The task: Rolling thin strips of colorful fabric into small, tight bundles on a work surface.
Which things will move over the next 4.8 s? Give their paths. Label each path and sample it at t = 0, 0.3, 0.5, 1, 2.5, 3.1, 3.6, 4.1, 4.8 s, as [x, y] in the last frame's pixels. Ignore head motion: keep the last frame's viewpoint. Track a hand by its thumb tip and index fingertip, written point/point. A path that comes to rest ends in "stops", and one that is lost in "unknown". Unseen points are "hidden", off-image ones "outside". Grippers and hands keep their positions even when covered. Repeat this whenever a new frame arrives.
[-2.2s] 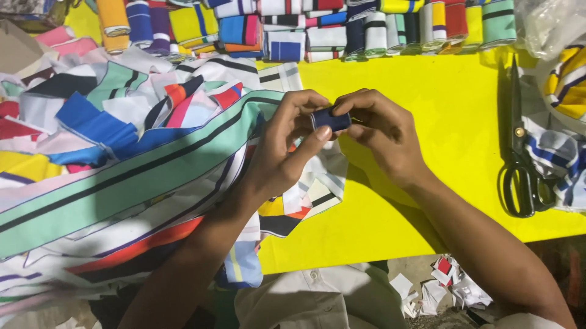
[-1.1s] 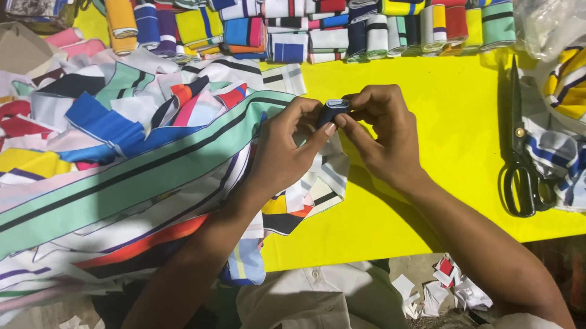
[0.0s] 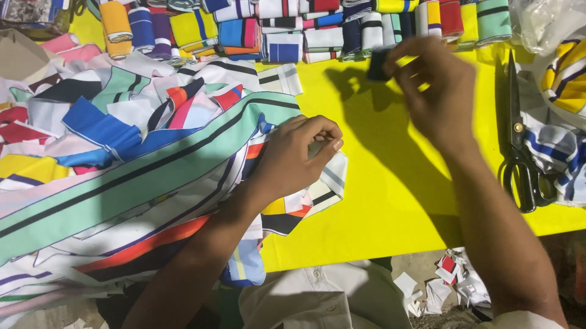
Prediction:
navy blue fabric roll: [381, 65] [408, 31] [406, 26] hidden hidden [412, 24] stops
mint green fabric strip with black stripe: [139, 176] [139, 176] [139, 176] [139, 176] [139, 176] [170, 155] [151, 168] [318, 144] [349, 126]
left hand: [338, 146]/[335, 140] [348, 149]/[346, 136] [363, 131]/[356, 111] [380, 63]/[393, 34] [387, 46]/[398, 22] [307, 162]/[308, 147] [236, 165]/[242, 134] [269, 161]/[279, 153] [380, 122]/[380, 83]
right hand: [394, 71]/[394, 59] [415, 25]/[438, 41] [412, 19]/[421, 10] [407, 16]/[409, 9] [404, 30]/[404, 19] [321, 125]/[314, 115] [312, 152]/[312, 140] [476, 90]/[464, 87] [367, 164]/[360, 153]

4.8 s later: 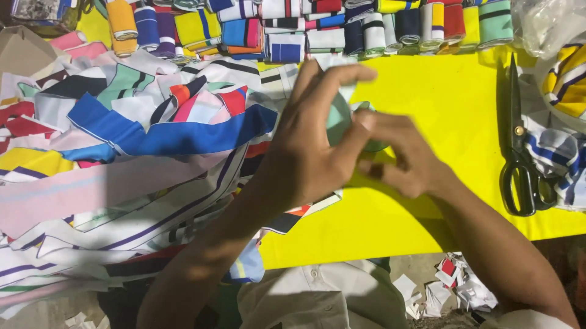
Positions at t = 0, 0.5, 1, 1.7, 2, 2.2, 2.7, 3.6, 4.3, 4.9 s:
mint green fabric strip with black stripe: [343, 123] [351, 145] [351, 141] [348, 117] [340, 119] [332, 122] [334, 124] [336, 130] stops
left hand: [369, 118]/[370, 79] [340, 102]/[341, 72] [320, 112]/[365, 119] [332, 137]/[339, 125] [328, 128]/[332, 121] [333, 128]/[335, 139] [339, 139]/[323, 114] [330, 118]/[335, 117] stops
right hand: [359, 161]/[353, 151] [349, 172]/[327, 175] [352, 165]/[337, 161] [355, 136]/[342, 117] [352, 128]/[354, 99] [339, 133]/[339, 82] [352, 120]/[346, 116] [349, 125]/[341, 118] [345, 123]/[341, 120] [343, 129]/[341, 119]

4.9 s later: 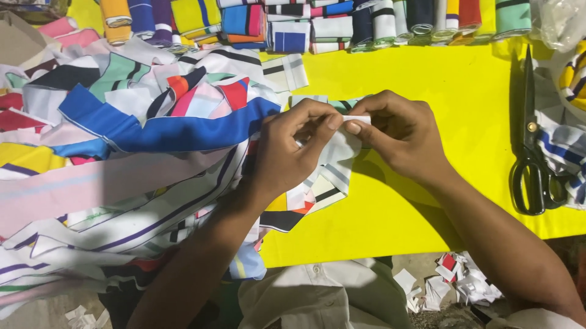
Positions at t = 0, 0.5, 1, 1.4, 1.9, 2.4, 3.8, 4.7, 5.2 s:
mint green fabric strip with black stripe: [345, 130] [345, 130] [345, 129] [345, 125] [347, 124] [348, 125] [345, 122] [345, 123] [346, 116]
left hand: [339, 118]/[341, 119] [335, 119]/[340, 116] [337, 118]/[343, 113] [335, 118]/[339, 110] [335, 116]/[342, 109] [328, 122]/[339, 115] [339, 123]/[342, 116] [317, 125]/[336, 112] [335, 122]/[340, 104]
right hand: [351, 127]/[349, 116] [356, 122]/[349, 116] [352, 125]/[347, 117] [354, 124]/[350, 113] [356, 125]/[351, 113] [361, 122]/[352, 113] [357, 120]/[353, 110] [369, 124]/[356, 107] [355, 122]/[350, 93]

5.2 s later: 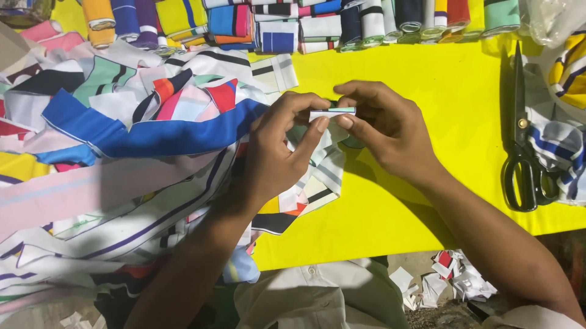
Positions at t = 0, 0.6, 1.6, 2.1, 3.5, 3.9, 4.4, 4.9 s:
left hand: [321, 123]/[325, 104] [324, 125]/[326, 110] [325, 137]/[324, 89] [326, 126]/[324, 99] [323, 130]/[325, 110] [329, 127]/[329, 116] [326, 124]/[332, 110] [320, 123]/[330, 109]
right hand: [343, 122]/[337, 93] [346, 122]/[339, 107] stops

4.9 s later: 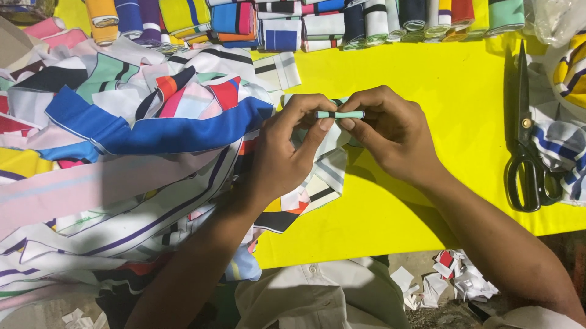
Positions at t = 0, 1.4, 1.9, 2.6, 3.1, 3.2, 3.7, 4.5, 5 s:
left hand: [323, 121]/[333, 107] [326, 121]/[330, 108] [327, 121]/[329, 108] [326, 126]/[329, 107] [319, 125]/[330, 114] [314, 132]/[328, 117] [325, 124]/[327, 108] stops

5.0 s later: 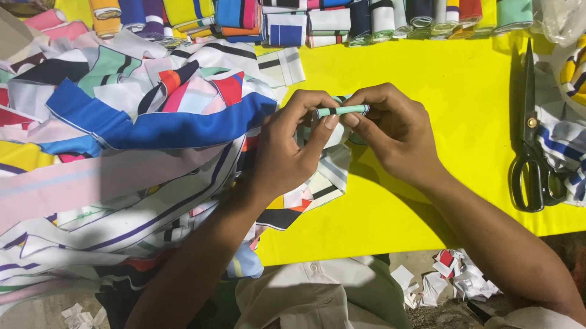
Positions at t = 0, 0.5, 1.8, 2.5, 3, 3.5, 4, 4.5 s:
mint green fabric strip with black stripe: [342, 111] [342, 112] [342, 115] [345, 112] [375, 95] [377, 98] [383, 112] [369, 110]
left hand: [332, 122]/[335, 105] [333, 124]/[337, 108] [329, 125]/[338, 108] [346, 133]/[338, 92] [349, 144]/[353, 122] [352, 166]/[361, 119] [349, 202]/[369, 172] [349, 138]/[337, 102]
right hand: [351, 119]/[347, 103] [352, 119]/[347, 102] [354, 120]/[350, 105] [356, 118]/[352, 102] [416, 74]/[420, 67] [427, 66]/[433, 59] [438, 59]/[447, 58] [395, 90]/[396, 78]

